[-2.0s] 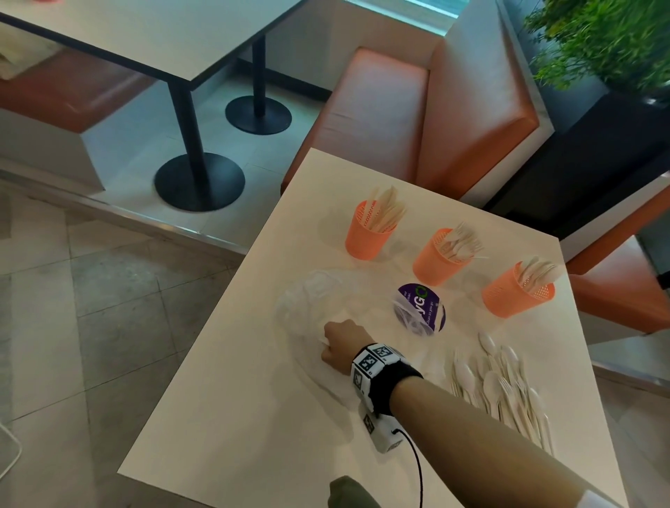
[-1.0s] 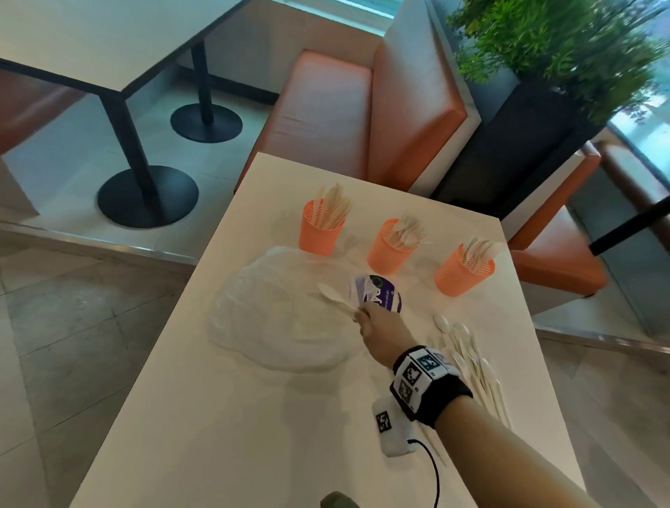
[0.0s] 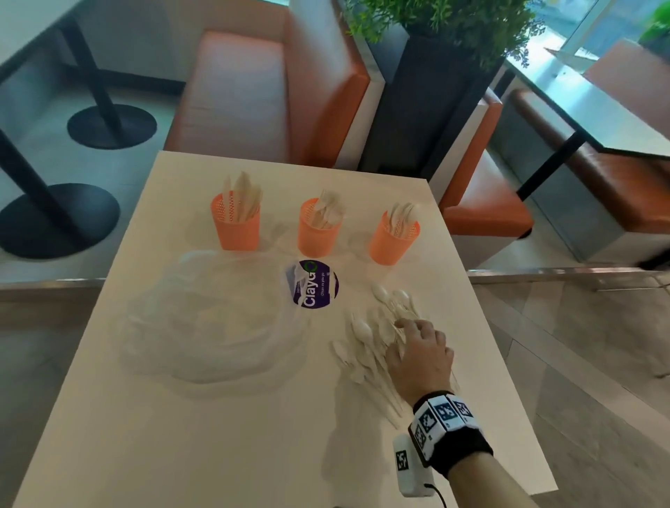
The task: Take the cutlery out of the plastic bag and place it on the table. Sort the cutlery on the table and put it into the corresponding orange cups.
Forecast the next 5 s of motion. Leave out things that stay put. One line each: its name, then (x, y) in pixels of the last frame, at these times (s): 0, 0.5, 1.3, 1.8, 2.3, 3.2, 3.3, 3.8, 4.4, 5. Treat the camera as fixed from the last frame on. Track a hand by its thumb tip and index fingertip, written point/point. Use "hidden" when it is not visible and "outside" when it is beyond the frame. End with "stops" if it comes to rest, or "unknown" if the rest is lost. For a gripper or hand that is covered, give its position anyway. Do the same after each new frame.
translucent plastic bag: (215, 316) (215, 316) hidden hidden (157, 294) stops
pile of white plastic cutlery: (377, 344) (377, 344) (377, 344) (377, 344) (377, 344) (413, 334) (414, 335) (415, 337) (413, 342) (413, 331)
handful of white plastic cutlery: hidden hidden hidden hidden hidden hidden hidden hidden (351, 330) (292, 333)

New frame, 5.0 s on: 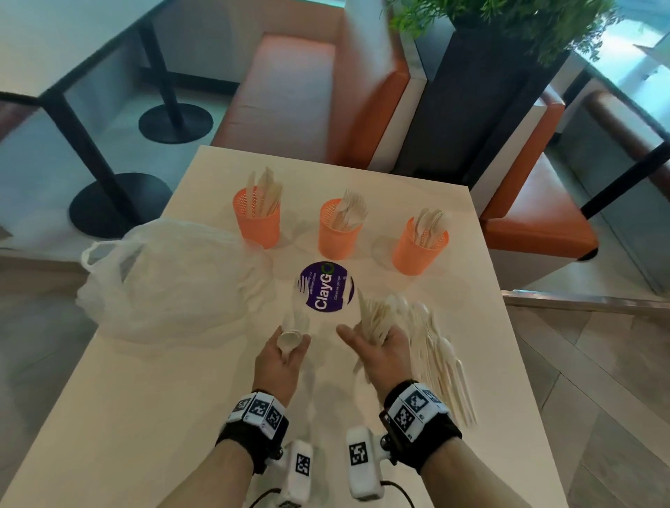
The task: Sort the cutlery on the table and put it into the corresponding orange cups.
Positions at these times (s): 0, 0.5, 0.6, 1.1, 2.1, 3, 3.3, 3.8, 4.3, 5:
handful of white plastic cutlery: (292, 335) (280, 338) (286, 339) (295, 341) (289, 331) (295, 336) (289, 343) (277, 350) (277, 342) (289, 329)
small bunch of white forks and knives: (373, 323) (329, 330) (325, 331) hidden hidden hidden hidden hidden hidden hidden
white plastic knife: hidden hidden hidden hidden hidden hidden hidden hidden (273, 311) (306, 282)
left hand: (309, 334)/(304, 328) (296, 331)/(305, 338) (303, 337)/(311, 346) (306, 335)/(323, 337) (303, 340)/(298, 331) (311, 346)/(302, 337) (309, 351)/(303, 338) (290, 367)/(288, 340) (270, 365)/(271, 342) (295, 335)/(286, 329)
right hand: (340, 327)/(360, 345) (320, 346)/(321, 343) (318, 351)/(313, 348) (299, 357)/(297, 341) (314, 361)/(299, 306) (331, 314)/(298, 294) (301, 326)/(288, 315) (277, 331)/(280, 322) (305, 296)/(299, 293) (314, 269)/(311, 266)

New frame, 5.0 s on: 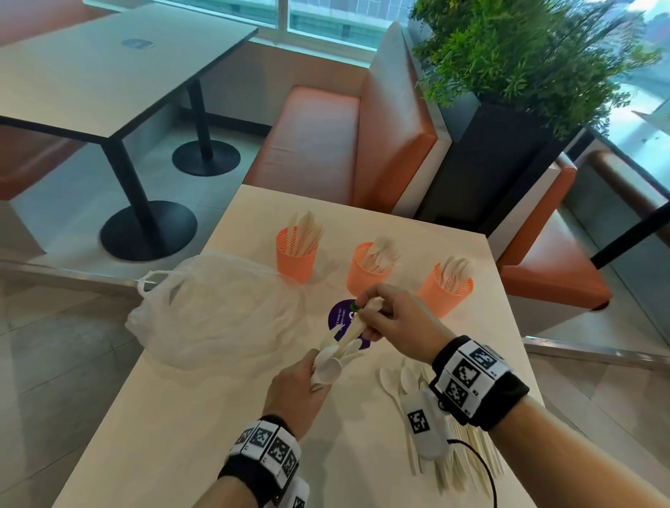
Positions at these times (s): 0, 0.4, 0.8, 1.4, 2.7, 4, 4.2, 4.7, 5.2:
handful of white plastic cutlery: (330, 364) (302, 351) (288, 340) (295, 327) (338, 330) (342, 341) (340, 336) (317, 327) (319, 317)
white plastic knife: (358, 323) (370, 244) (312, 220) (295, 225) hidden hidden hidden hidden hidden
white plastic forks: hidden hidden hidden hidden hidden (367, 325) (367, 334) (365, 333) (381, 249)
left hand: (336, 371)/(326, 365) (322, 352)/(309, 353) (313, 343)/(302, 351) (319, 333)/(307, 353) (358, 338)/(356, 351) (348, 336)/(367, 361) (351, 331)/(361, 368) (336, 317)/(353, 343) (347, 314)/(332, 339)
right hand: (361, 309)/(359, 307) (403, 220)/(399, 215) (333, 205)/(326, 202) (299, 265)/(299, 256) (354, 310)/(351, 306) (370, 331)/(361, 319) (375, 336)/(362, 299) (383, 313)/(377, 302) (393, 238)/(396, 227)

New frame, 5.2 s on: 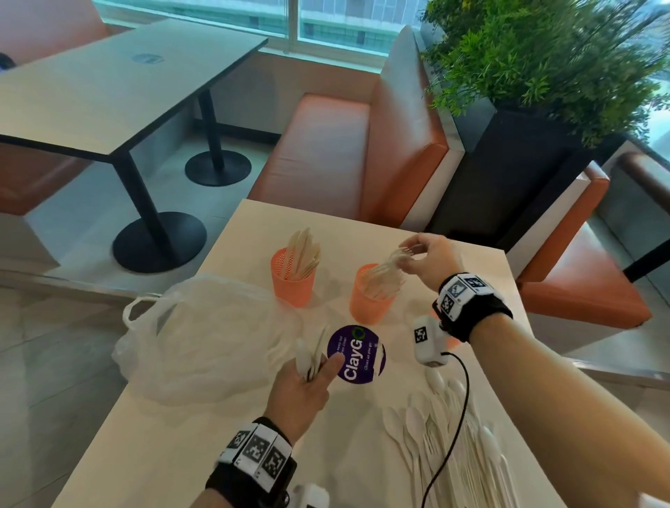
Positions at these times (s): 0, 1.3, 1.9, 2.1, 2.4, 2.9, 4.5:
handful of white plastic cutlery: (309, 358) (380, 395) (435, 330) (448, 316) (463, 298) stops
left hand: (340, 356)/(322, 385) (389, 405)/(374, 412) unknown
right hand: (397, 263)/(400, 250) (383, 397)/(389, 379) unknown

